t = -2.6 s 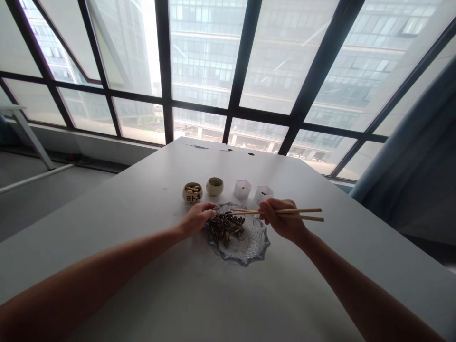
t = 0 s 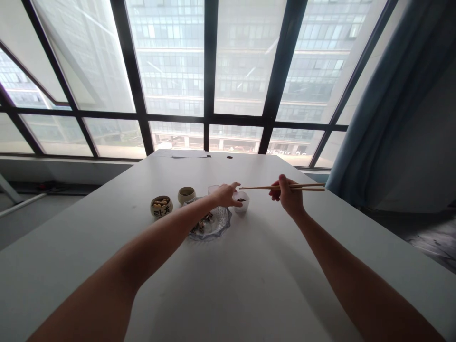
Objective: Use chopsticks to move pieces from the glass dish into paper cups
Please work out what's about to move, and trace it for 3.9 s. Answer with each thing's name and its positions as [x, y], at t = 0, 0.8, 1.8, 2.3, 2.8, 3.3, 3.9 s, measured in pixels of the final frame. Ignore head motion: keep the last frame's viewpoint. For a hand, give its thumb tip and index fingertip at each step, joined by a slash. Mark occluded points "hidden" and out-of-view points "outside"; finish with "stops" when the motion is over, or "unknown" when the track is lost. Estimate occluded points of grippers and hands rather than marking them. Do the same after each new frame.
pair of wooden chopsticks: [282, 187] [221, 201] [227, 200] [247, 182] [258, 180] [230, 194] [228, 199]
patterned cup of peanuts: [162, 207] [163, 206] [172, 203] stops
translucent white faceted cup: [241, 202] hidden hidden [226, 202] [226, 202] [226, 202] hidden
left hand: [241, 206]/[241, 185] [168, 205]/[163, 192] [178, 203]/[173, 193] stops
right hand: [281, 174]/[273, 188] [209, 193]/[215, 207] [213, 194]/[218, 206] [236, 170]/[239, 185] [243, 171]/[253, 185] [216, 187]/[224, 200] [212, 196]/[219, 206]

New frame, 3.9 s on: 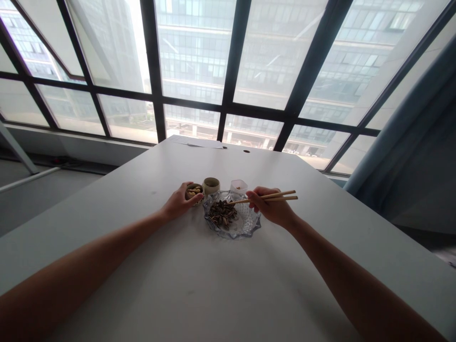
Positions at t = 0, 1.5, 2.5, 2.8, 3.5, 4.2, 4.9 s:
pair of wooden chopsticks: [264, 199] [266, 197] [265, 195] [268, 193] [254, 186] [262, 193] [268, 190]
left hand: [202, 195]/[194, 184] [216, 191]/[223, 172] [219, 187]/[216, 173] [205, 188]/[198, 175] [202, 201]/[192, 183] stops
right hand: [247, 193]/[251, 205] [254, 189]/[251, 197] [248, 189]/[253, 203] [253, 184]/[255, 198] [242, 178]/[242, 188] [250, 182]/[249, 196] [268, 174]/[264, 189]

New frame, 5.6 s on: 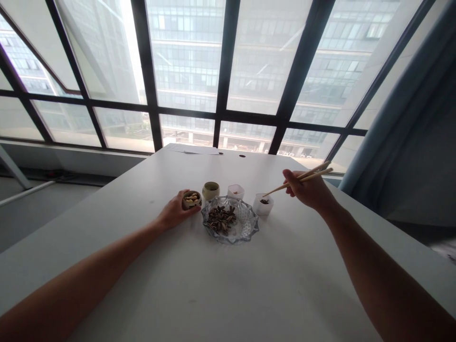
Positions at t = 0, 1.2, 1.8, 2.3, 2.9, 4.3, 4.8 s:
pair of wooden chopsticks: [297, 181] [257, 203] [259, 204] [257, 204] [269, 190] [259, 187] [256, 199]
left hand: [199, 207]/[191, 191] [200, 207]/[191, 191] [200, 207]/[191, 191] [200, 207]/[191, 191] [199, 206]/[190, 188] [214, 196]/[217, 176] [207, 190]/[202, 181]
right hand: [283, 170]/[286, 186] [242, 195]/[243, 206] [241, 199]/[245, 210] [243, 196]/[246, 208] [263, 176]/[260, 190] [248, 179]/[246, 191] [244, 193]/[246, 205]

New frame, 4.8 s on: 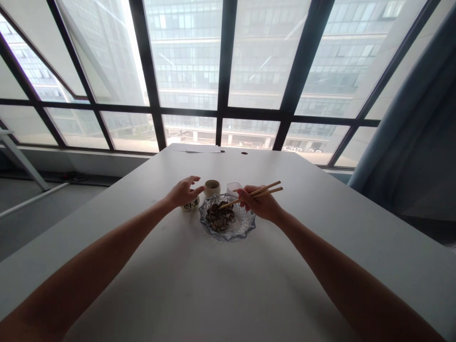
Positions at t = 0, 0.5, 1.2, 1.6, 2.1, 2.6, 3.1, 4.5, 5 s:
pair of wooden chopsticks: [251, 197] [249, 196] [247, 200] [248, 197] [254, 195] [238, 183] [259, 191] [299, 193] [256, 207]
left hand: [204, 189]/[201, 180] [194, 200]/[189, 189] stops
right hand: [237, 191]/[241, 203] [235, 192]/[239, 202] [232, 197]/[237, 206] [235, 191]/[238, 203] [238, 188]/[240, 200] [228, 175]/[232, 185] [243, 181]/[246, 195] [283, 182]/[286, 195] [241, 195]/[246, 213]

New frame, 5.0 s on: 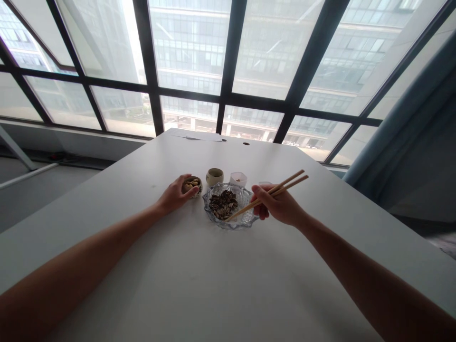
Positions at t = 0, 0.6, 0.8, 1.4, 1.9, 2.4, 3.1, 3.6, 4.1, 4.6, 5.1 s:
pair of wooden chopsticks: [266, 198] [263, 189] [270, 184] [264, 189] [263, 190] [295, 171] [276, 187] [265, 187] [267, 182] [274, 178] [252, 182]
left hand: [198, 187]/[192, 176] [198, 187]/[192, 176] [198, 187]/[192, 176] [198, 187]/[192, 176] [198, 187]/[192, 176] [198, 187]/[192, 176] [198, 187]/[192, 176] [198, 187]/[192, 176] [198, 187]/[191, 174] [217, 183]/[218, 164] [215, 184]/[223, 163]
right hand: [253, 184]/[254, 203] [249, 178]/[253, 196] [255, 173]/[256, 189] [248, 183]/[249, 195] [248, 183]/[250, 196] [281, 157]/[276, 175] [261, 176]/[265, 195] [250, 179]/[252, 193] [256, 171]/[255, 186] [268, 164]/[261, 179] [240, 178]/[239, 184]

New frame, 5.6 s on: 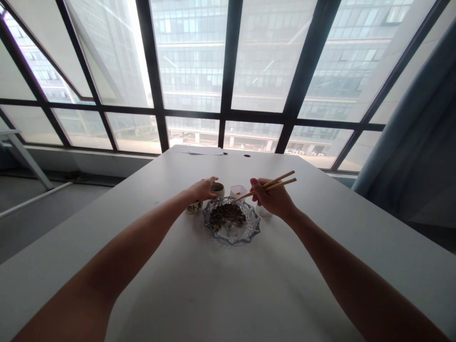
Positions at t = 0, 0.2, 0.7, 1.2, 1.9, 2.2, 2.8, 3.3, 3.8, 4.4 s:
pair of wooden chopsticks: [264, 188] [259, 192] [261, 190] [299, 173] [258, 193] [266, 187] [261, 190] [258, 196] [257, 194] [260, 192]
left hand: [218, 198]/[219, 181] [216, 194]/[213, 182] [198, 211]/[189, 190] stops
right hand: [250, 179]/[252, 195] [245, 184]/[249, 199] [249, 180]/[250, 194] [277, 165]/[282, 181] [242, 187]/[249, 202] [249, 179]/[253, 195] [245, 182]/[250, 197] [240, 191]/[248, 204] [240, 189]/[248, 202] [246, 182]/[250, 197]

